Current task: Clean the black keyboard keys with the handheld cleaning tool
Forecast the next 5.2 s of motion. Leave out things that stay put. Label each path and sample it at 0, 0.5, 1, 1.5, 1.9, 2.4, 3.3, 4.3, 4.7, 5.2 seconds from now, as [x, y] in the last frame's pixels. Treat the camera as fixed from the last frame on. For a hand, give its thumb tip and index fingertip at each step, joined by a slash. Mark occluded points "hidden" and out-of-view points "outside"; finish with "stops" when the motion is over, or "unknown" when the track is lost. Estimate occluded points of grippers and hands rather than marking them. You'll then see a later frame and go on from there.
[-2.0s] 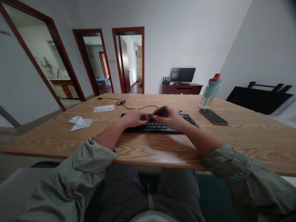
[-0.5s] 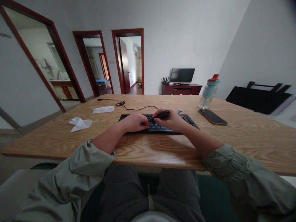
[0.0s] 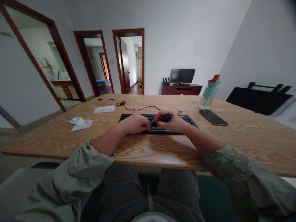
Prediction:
black handheld cleaning tool: [165, 117] [164, 116] [164, 122] [167, 121] [166, 121] [163, 115] [159, 115] [155, 114] [156, 112] [152, 113]
left hand: [147, 128]/[149, 130] [147, 129]/[148, 130] [147, 130]/[149, 130] [149, 130]/[147, 127] [150, 131]/[148, 126] [150, 130]/[149, 129] [150, 129]/[147, 127] [145, 129]/[148, 129] [152, 121]/[151, 116] [157, 119]/[153, 118]
right hand: [159, 124]/[155, 123] [154, 123]/[154, 122] [157, 128]/[154, 128] [159, 128]/[155, 128] [157, 129]/[154, 130] [153, 122]/[154, 123] [149, 128]/[150, 127] [150, 127]/[146, 127] [152, 127]/[146, 123] [152, 127]/[149, 125]

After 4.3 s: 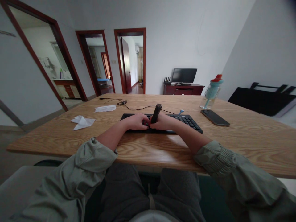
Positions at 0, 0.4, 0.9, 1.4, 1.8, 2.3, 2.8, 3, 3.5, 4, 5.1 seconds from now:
black handheld cleaning tool: [156, 113] [157, 112] [154, 112] [148, 112] [147, 110] [147, 110] [144, 108] [139, 104] [136, 102] [149, 110] [163, 115]
left hand: [147, 128]/[149, 128] [153, 121]/[152, 116] [159, 119]/[154, 117] [154, 114]/[151, 115] [153, 112]/[150, 116] [153, 111]/[150, 114] [150, 109]/[146, 114] [146, 105]/[144, 111] [144, 102]/[141, 107] [157, 113]/[152, 111] [147, 127]/[148, 128]
right hand: [151, 127]/[148, 126] [153, 126]/[147, 123] [153, 126]/[150, 124] [153, 124]/[150, 125] [154, 124]/[151, 124] [156, 129]/[153, 128] [152, 128]/[148, 127] [152, 127]/[147, 124] [155, 127]/[149, 119] [152, 121]/[150, 115] [150, 119]/[155, 118]

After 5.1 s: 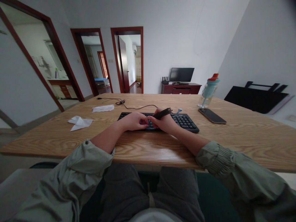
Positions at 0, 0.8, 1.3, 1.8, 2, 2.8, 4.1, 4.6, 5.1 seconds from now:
black handheld cleaning tool: [162, 113] [161, 112] [161, 114] [159, 111] [160, 111] [159, 112] [159, 113] [159, 119] [163, 117]
left hand: [145, 126]/[147, 128] [144, 126]/[145, 127] [144, 125]/[146, 127] [145, 125]/[145, 127] [144, 124]/[144, 126] [143, 126]/[144, 128] [144, 126]/[144, 128] [146, 126]/[145, 129] [149, 127]/[150, 122]
right hand: [149, 118]/[153, 117] [148, 117]/[154, 117] [148, 118]/[153, 119] [146, 116]/[151, 118] [146, 115]/[151, 118] [147, 117]/[152, 118] [147, 119]/[152, 119] [148, 124]/[151, 123] [153, 125]/[152, 123]

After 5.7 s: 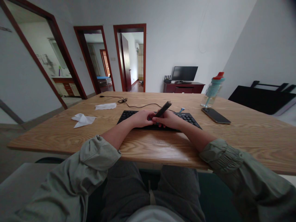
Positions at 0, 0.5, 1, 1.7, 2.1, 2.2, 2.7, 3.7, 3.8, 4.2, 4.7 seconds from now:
black handheld cleaning tool: [162, 110] [152, 109] [149, 110] [148, 110] [147, 109] [147, 109] [147, 109] [146, 107] [146, 106] [138, 99] [107, 89]
left hand: [155, 123]/[159, 121] [152, 122]/[153, 121] [148, 118]/[149, 117] [148, 117]/[148, 117] [147, 117]/[147, 116] [147, 117]/[147, 116] [147, 117]/[147, 116] [148, 114]/[148, 114] [149, 114]/[148, 114] [145, 107]/[144, 107] [117, 94]/[116, 96]
right hand: [152, 120]/[154, 121] [156, 121]/[156, 122] [153, 127]/[148, 124] [153, 127]/[148, 124] [152, 126]/[148, 124] [152, 125]/[148, 124] [152, 125]/[148, 125] [150, 126]/[150, 124] [149, 125]/[151, 124] [150, 123]/[148, 117] [142, 127]/[142, 123]

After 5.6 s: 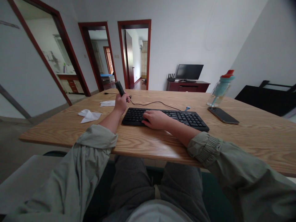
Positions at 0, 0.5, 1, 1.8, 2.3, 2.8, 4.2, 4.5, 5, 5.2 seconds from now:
black handheld cleaning tool: [120, 89] [130, 96] [127, 98] [149, 106] [111, 99] hidden [133, 103] stops
small blue brush: [187, 109] [187, 109] [179, 107] [161, 105] hidden hidden [106, 105] stops
left hand: [127, 95]/[127, 96] [131, 103]/[130, 103] [127, 102]/[127, 100] [146, 107]/[149, 105] [110, 101]/[107, 101] unknown
right hand: [143, 122]/[146, 120] [159, 106]/[161, 107] unknown

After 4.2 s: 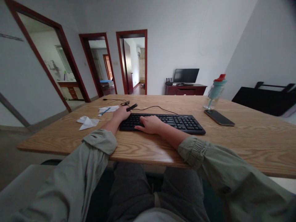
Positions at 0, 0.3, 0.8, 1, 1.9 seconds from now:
right hand: [135, 127]/[142, 123] [135, 127]/[142, 123] [139, 128]/[142, 125] [143, 128]/[143, 125] [139, 127]/[141, 125]

